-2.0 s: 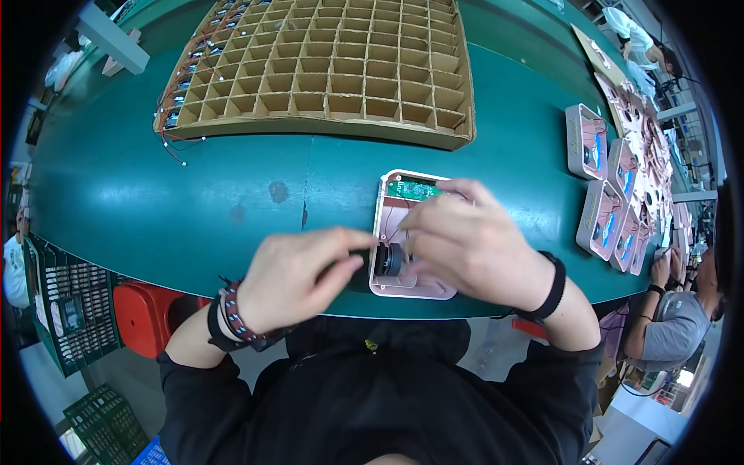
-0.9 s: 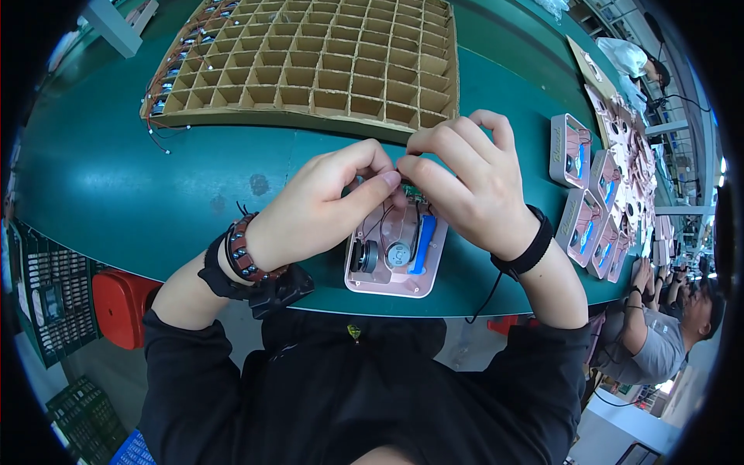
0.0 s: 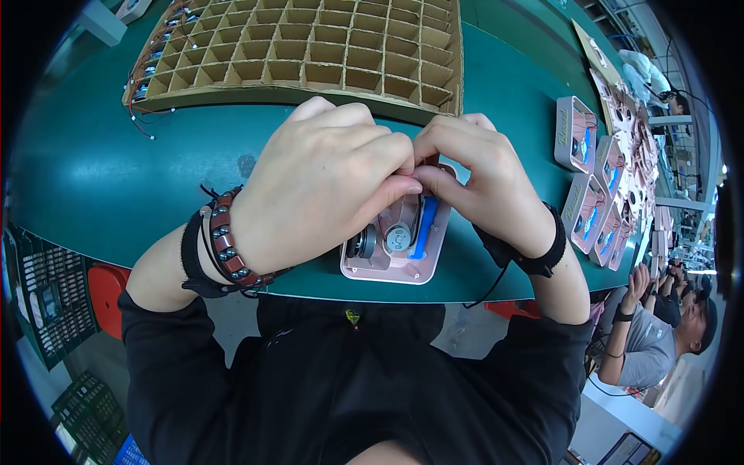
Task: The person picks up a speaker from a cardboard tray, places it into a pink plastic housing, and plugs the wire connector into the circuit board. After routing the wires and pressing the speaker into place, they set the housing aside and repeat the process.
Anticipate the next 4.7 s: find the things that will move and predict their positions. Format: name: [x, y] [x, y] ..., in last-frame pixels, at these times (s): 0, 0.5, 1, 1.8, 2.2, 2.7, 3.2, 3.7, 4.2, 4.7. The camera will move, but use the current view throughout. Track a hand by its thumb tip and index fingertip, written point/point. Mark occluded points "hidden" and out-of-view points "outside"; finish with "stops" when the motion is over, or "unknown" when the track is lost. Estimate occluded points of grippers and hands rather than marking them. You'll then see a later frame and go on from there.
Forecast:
pink plastic housing: [395, 224] [395, 224] [405, 218] [404, 211] [401, 217] [399, 218] [485, 231] [595, 222] stops
left hand: [403, 187]/[388, 172] [372, 151]/[371, 143] [391, 237]/[402, 205] [376, 286]/[364, 245] [373, 294]/[364, 249] [367, 298]/[365, 236] [338, 141]/[328, 106] outside outside outside
right hand: [418, 173]/[420, 161] [415, 167]/[413, 156] [442, 219]/[439, 211] [428, 194]/[431, 191] [426, 200]/[429, 192] [427, 225]/[425, 196] [469, 286]/[475, 241] [527, 216]/[536, 183] [471, 169]/[464, 136] [432, 71]/[458, 0]

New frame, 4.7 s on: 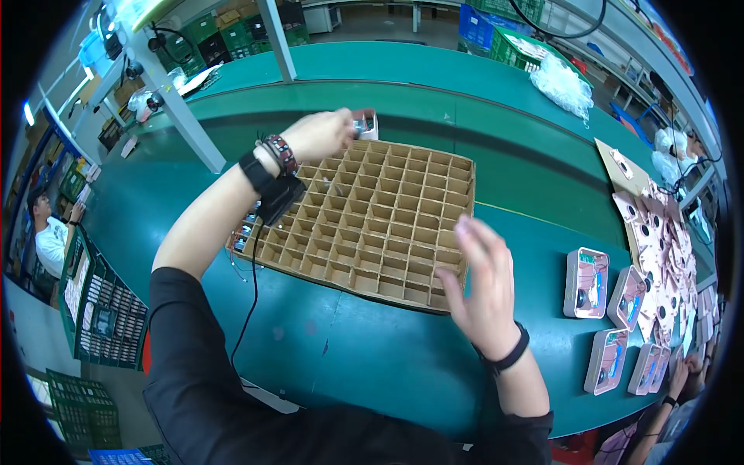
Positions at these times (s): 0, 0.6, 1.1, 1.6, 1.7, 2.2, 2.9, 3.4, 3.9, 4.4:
pink plastic housing: [363, 124] [372, 128] [411, 84] [402, 361] [387, 366] [413, 377] [413, 377] [415, 370] stops
round black speaker with wires: [356, 128] [562, 237] [584, 244] [552, 334] [489, 365] [431, 406] [395, 413] [403, 393] [396, 395] [396, 395]
left hand: [348, 131]/[343, 135] [377, 117]/[389, 113] [386, 58]/[399, 47] [368, 326]/[367, 312] [357, 334]/[359, 320] [413, 381]/[422, 352] [394, 424]/[393, 393] [388, 418]/[383, 378] [388, 421]/[376, 390] [389, 420]/[376, 392]
right hand: [434, 279]/[440, 235] [546, 221]/[563, 193] [562, 232]/[575, 203] [590, 338]/[576, 261] [519, 368]/[509, 304] [413, 420]/[450, 377] [401, 431]/[408, 409] [418, 407]/[420, 387] [408, 406]/[411, 392] [413, 406]/[410, 391]

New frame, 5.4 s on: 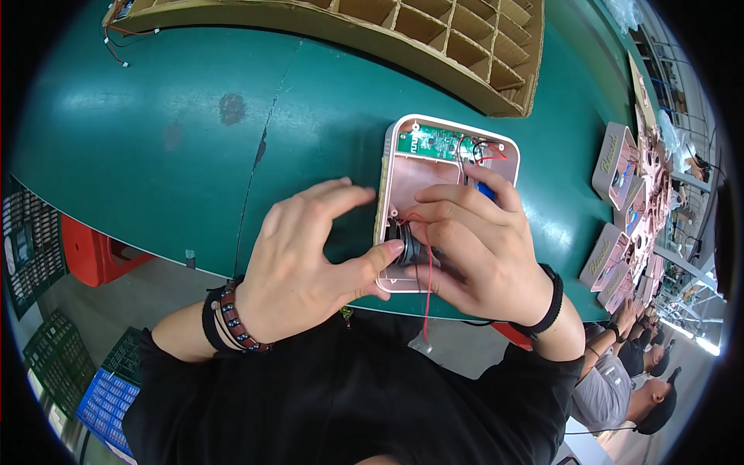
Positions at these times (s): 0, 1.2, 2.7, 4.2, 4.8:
pink plastic housing: [446, 200] [455, 220] stops
round black speaker with wires: [403, 244] [411, 255] stops
left hand: [382, 284]/[402, 245] [379, 252]/[405, 221] [452, 180]/[442, 170] [481, 251]/[429, 159] [492, 280]/[422, 178]
right hand: [414, 269]/[421, 238] [453, 284]/[450, 275] [510, 145]/[532, 127] [480, 186]/[493, 179] [476, 203]/[488, 196]

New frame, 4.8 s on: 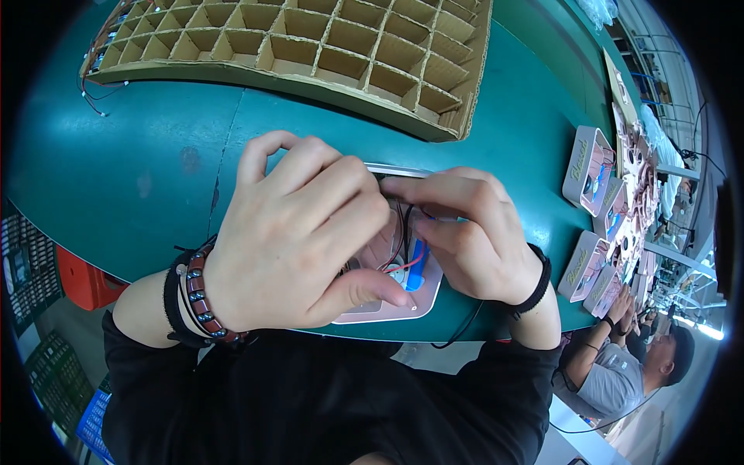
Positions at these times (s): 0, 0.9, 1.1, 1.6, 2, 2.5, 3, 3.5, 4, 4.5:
left hand: [411, 313]/[354, 214] [386, 269]/[391, 252] [373, 263]/[387, 252] [361, 250]/[382, 240] [373, 253]/[384, 239] [367, 249]/[381, 237] [374, 249]/[362, 218] [360, 259]/[344, 255] [351, 253]/[347, 252] [362, 231]/[378, 209]
right hand: [417, 231]/[419, 226] [433, 220]/[437, 223] [429, 219]/[438, 216] [435, 219]/[428, 208] [426, 229]/[425, 225] [414, 234]/[411, 223] [416, 236]/[416, 231] [417, 215]/[423, 206] [423, 217]/[422, 207] [419, 223]/[415, 204]

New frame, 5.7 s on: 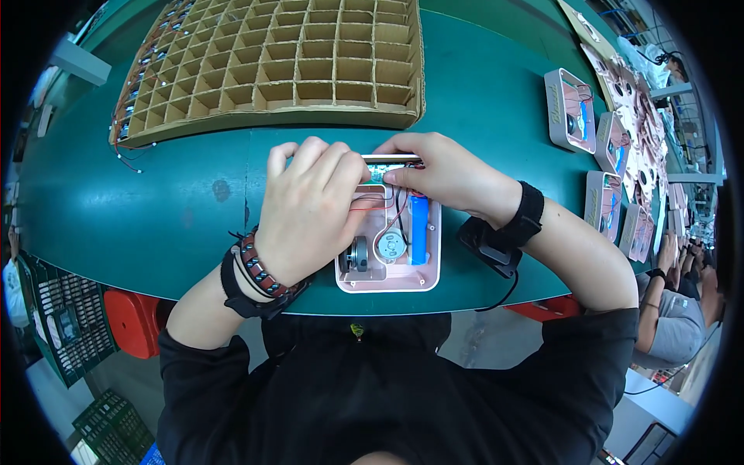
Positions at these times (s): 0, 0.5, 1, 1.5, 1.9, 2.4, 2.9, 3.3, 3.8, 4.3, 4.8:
pink plastic housing: [389, 223] [390, 227] [397, 230] [412, 245] [414, 254] [430, 256] [579, 212] [589, 208] [583, 196] [588, 198] [588, 198]
pink plastic housing: hidden hidden hidden hidden hidden hidden outside outside outside [476, 154] [294, 219]
left hand: [364, 200]/[361, 175] [370, 206]/[356, 164] [389, 224]/[372, 153] [398, 285]/[403, 212] [398, 285]/[420, 226] [423, 265]/[424, 199] outside outside outside [416, 222]/[428, 228] [350, 277]/[357, 264]
right hand: [384, 178]/[375, 166] [384, 178]/[373, 161] [402, 187]/[391, 169] [435, 261]/[405, 202] [442, 267]/[408, 214] [447, 272]/[484, 198] [535, 238]/[548, 198] [543, 227]/[560, 193] [530, 199]/[547, 173] [517, 212]/[539, 177] [384, 281]/[371, 235]

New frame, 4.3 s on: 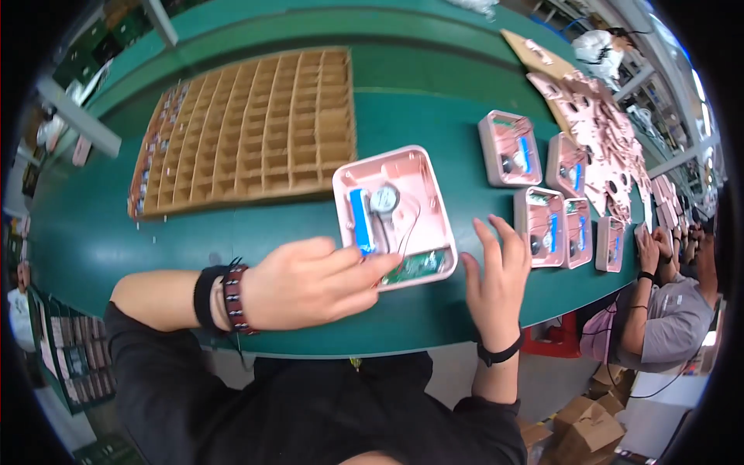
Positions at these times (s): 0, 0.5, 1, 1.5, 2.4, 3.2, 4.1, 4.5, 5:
pink plastic housing: [394, 219] [268, 281] [295, 274] [327, 267] [303, 299] [331, 262] [344, 267] stops
round black speaker with wires: hidden hidden hidden [170, 92] [254, 290] [307, 287] [317, 296] stops
left hand: [350, 279]/[358, 283] [309, 324]/[313, 314] [168, 125]/[168, 119] [159, 62]/[157, 58] [249, 199]/[254, 202] [300, 316]/[296, 257] [307, 329]/[293, 281] [306, 331]/[292, 284] [302, 326]/[304, 291]
right hand: [464, 258]/[476, 223] [344, 329]/[327, 292] [348, 296]/[330, 282] [386, 268]/[365, 243] [298, 307]/[284, 236] [322, 302]/[315, 283] [326, 312]/[320, 285] stops

